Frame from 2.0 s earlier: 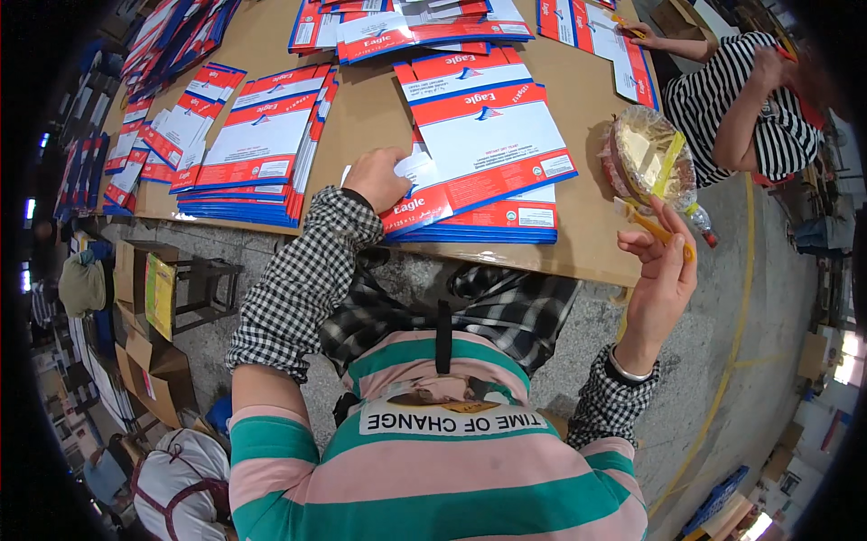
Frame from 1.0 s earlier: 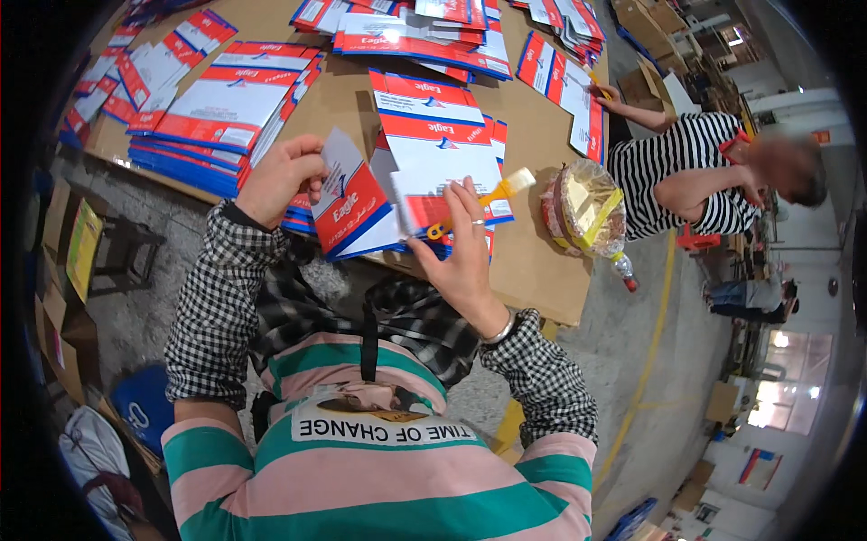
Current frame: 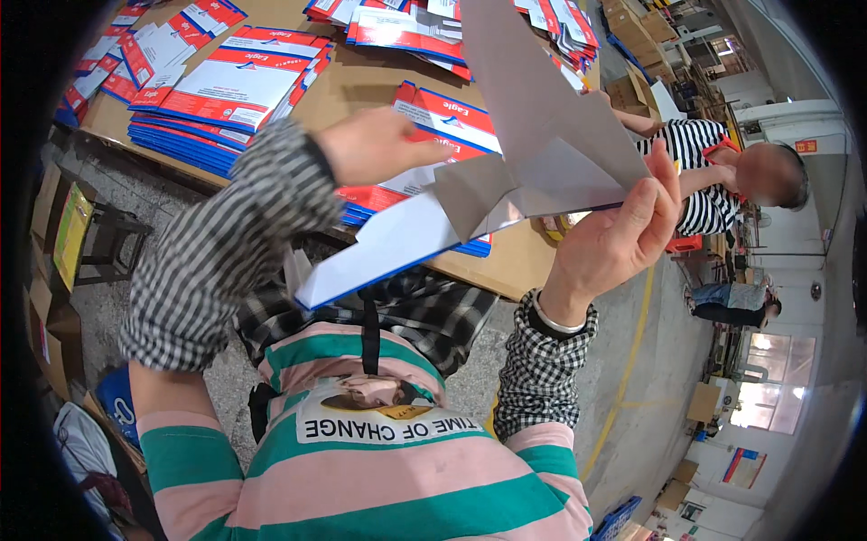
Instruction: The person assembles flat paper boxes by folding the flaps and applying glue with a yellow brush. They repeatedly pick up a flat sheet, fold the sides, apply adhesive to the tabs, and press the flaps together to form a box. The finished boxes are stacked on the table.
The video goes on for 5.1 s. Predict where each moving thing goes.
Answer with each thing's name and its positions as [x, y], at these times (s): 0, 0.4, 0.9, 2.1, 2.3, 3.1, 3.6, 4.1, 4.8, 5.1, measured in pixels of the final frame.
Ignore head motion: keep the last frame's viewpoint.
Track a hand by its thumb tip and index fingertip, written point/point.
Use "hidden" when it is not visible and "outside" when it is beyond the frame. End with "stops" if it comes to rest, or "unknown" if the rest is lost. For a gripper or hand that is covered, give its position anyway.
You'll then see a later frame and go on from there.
red, white and blue flat carton: [528, 156] [533, 149] [488, 96] [493, 106] [530, 123] [566, 170] [564, 171] [568, 172] [574, 178] [495, 137]
yellow glue brush: [644, 176] [702, 193] [633, 224] [507, 208] [554, 206] [496, 182] [482, 184] [479, 188] [492, 184] [550, 215]
left hand: [446, 164]/[401, 151] [503, 202]/[481, 165] [426, 147]/[421, 119] [441, 159]/[432, 126] [437, 163]/[444, 118] [440, 168]/[462, 126] [443, 170]/[464, 129] [448, 170]/[463, 136] [448, 180]/[460, 151] [409, 162]/[416, 125]
right hand: [650, 185]/[642, 171] [664, 218]/[654, 206] [615, 203]/[626, 197] [611, 209]/[556, 161] [636, 213]/[603, 177] [528, 152]/[511, 150] [494, 155]/[483, 161] [489, 156]/[481, 166] [489, 161]/[484, 173] [613, 190]/[578, 180]

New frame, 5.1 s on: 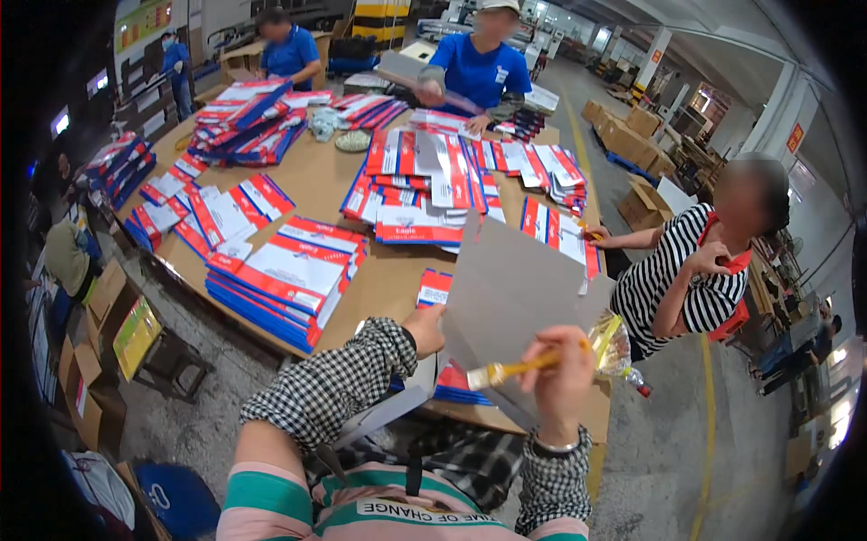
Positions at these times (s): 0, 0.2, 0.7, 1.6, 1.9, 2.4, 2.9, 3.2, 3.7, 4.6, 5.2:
red, white and blue flat carton: [508, 311] [482, 312] [417, 335] [469, 347] [473, 348] [465, 355] [455, 373] [450, 372] [468, 365] [514, 412] [523, 415]
yellow glue brush: [526, 365] [581, 424] [588, 359] [518, 347] [530, 369] [497, 379] [470, 395] [467, 400] [467, 400] [426, 432] [413, 440]
left hand: [441, 342]/[444, 312] [440, 344]/[441, 315] [420, 339]/[420, 315] [413, 339]/[393, 344] [436, 362]/[420, 384] [383, 441]/[389, 419] [367, 460]/[375, 437] [409, 441]/[388, 429] [388, 443]/[381, 434] [392, 447]/[394, 427] [396, 446]/[397, 431]
right hand: [569, 334]/[544, 335] [669, 383]/[632, 385] [643, 357]/[620, 339] [568, 341]/[537, 325] [581, 363]/[550, 347] [552, 360]/[513, 352] [511, 371]/[477, 368] [510, 374]/[479, 372] [505, 373]/[475, 371] [425, 422]/[419, 414] [410, 430]/[406, 426]

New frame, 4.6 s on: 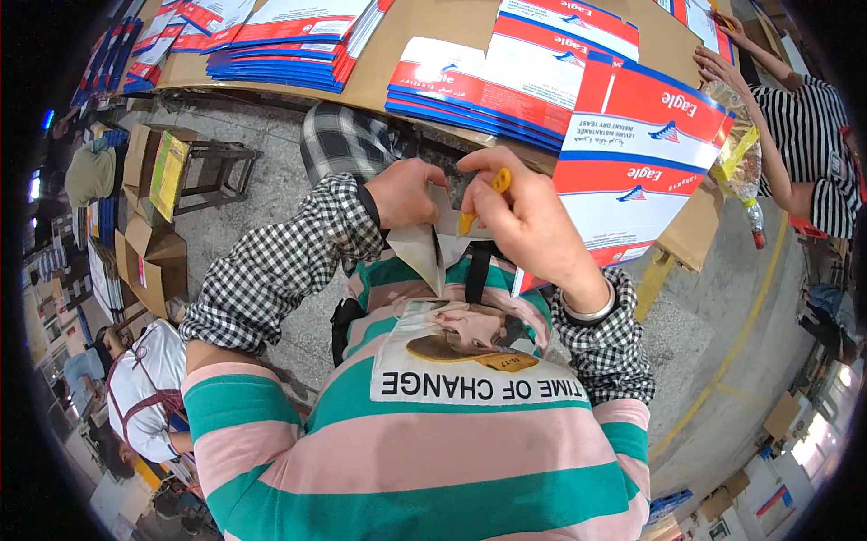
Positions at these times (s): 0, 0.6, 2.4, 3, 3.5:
red, white and blue flat carton: [616, 189] [628, 199] [623, 186] [657, 148] [658, 218]
yellow glue brush: [480, 203] [459, 214] [502, 193] [795, 272] [784, 501]
left hand: [433, 218]/[441, 188] [439, 218]/[444, 193] [430, 214]/[439, 187] [429, 188]/[447, 171] [467, 186]/[487, 184]
right hand: [478, 184]/[469, 169] [454, 197]/[449, 189] [488, 207]/[486, 194] [846, 363]/[840, 334] unknown

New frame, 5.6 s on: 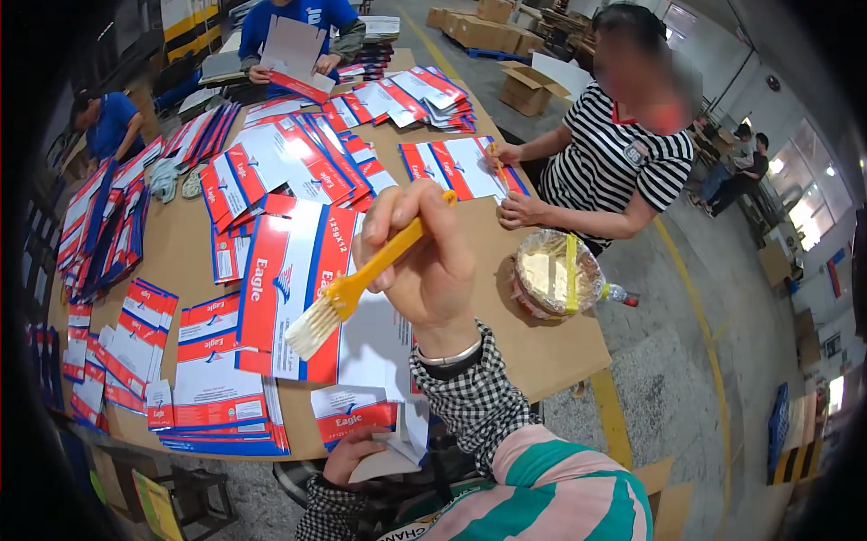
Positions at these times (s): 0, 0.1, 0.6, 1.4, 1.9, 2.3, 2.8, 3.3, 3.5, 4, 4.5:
red, white and blue flat carton: [339, 318] [351, 298] [364, 310] [360, 319] [361, 324] [361, 324] [374, 331] [365, 336] [376, 338] [388, 344] [388, 363]
yellow glue brush: [368, 273] [398, 273] [521, 279] [472, 333] [446, 338] [450, 341] [436, 348] [447, 353] [461, 342] [500, 326] [526, 333]
left hand: [381, 446]/[388, 432] [370, 431]/[383, 425] [361, 413]/[378, 412] [340, 411]/[373, 409] [351, 419]/[378, 417] [359, 414]/[374, 414] [348, 377]/[346, 386] [349, 388]/[368, 401] [367, 420]/[385, 423] [385, 429]/[404, 428] [412, 444]/[426, 434]
right hand: [449, 189]/[406, 220] [469, 200]/[432, 226] [553, 279]/[521, 270] [459, 367]/[443, 338] [434, 375]/[415, 362] [434, 378]/[424, 364] [423, 390]/[415, 375] [423, 393]/[426, 370] [437, 378]/[438, 358] [467, 365]/[469, 347] [488, 370]/[489, 353]

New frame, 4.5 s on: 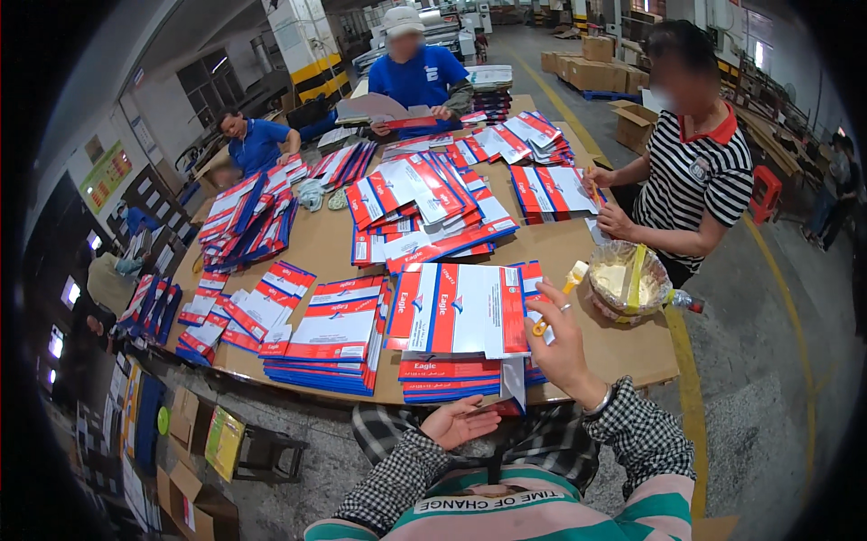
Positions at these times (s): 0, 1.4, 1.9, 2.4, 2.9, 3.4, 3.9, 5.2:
red, white and blue flat carton: [463, 318] [457, 298] [458, 310] [461, 295] [463, 301] [462, 302] [461, 305] [472, 325]
yellow glue brush: [561, 295] [623, 263] [556, 315] [628, 262] [626, 260] [637, 269] [558, 318] [581, 404]
left hand: [472, 404]/[489, 403] [472, 388]/[475, 376] [475, 397]/[481, 380] [467, 406]/[472, 384] [461, 410]/[468, 388] [463, 403]/[472, 386] [464, 387]/[473, 362] [511, 371]/[515, 366]
right hand: [530, 322]/[529, 306] [624, 249]/[625, 255] [576, 303]/[567, 298] [632, 254]/[630, 253] [629, 254]/[628, 252] [647, 258]/[643, 257] [580, 303]/[572, 300] [605, 403]/[598, 400]

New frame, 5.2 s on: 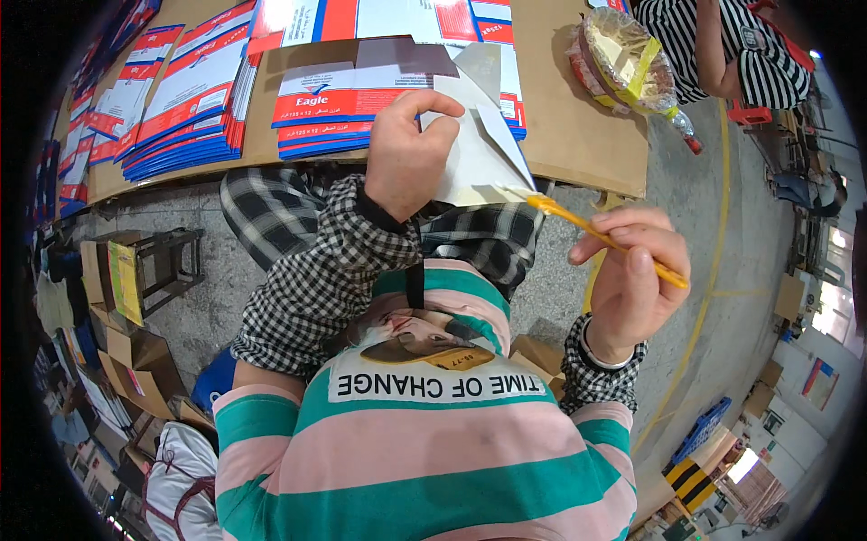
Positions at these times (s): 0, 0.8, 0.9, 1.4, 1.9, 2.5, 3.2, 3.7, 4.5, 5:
red, white and blue flat carton: [393, 41] [397, 33] [396, 32] [396, 26] [396, 12] outside outside outside outside outside
yellow glue brush: [589, 230] [561, 215] [557, 221] [553, 219] [571, 206] [584, 197] [627, 124] [617, 145] [610, 150] [608, 148]
left hand: [449, 125]/[457, 117] [454, 106]/[454, 99] [453, 107]/[453, 100] [448, 99]/[454, 92] [446, 94]/[448, 91] [425, 86]/[431, 82] [405, 124]/[401, 114] [418, 124]/[389, 115] [430, 127]/[404, 125] [440, 122]/[408, 128]
right hand: [635, 251]/[619, 235] [580, 228]/[575, 219] [574, 230]/[571, 222] [578, 234]/[575, 226] [602, 216]/[592, 210] [619, 205]/[609, 202] [651, 140]/[630, 121] [638, 157]/[619, 143] [633, 159]/[613, 147] [631, 155]/[611, 144]

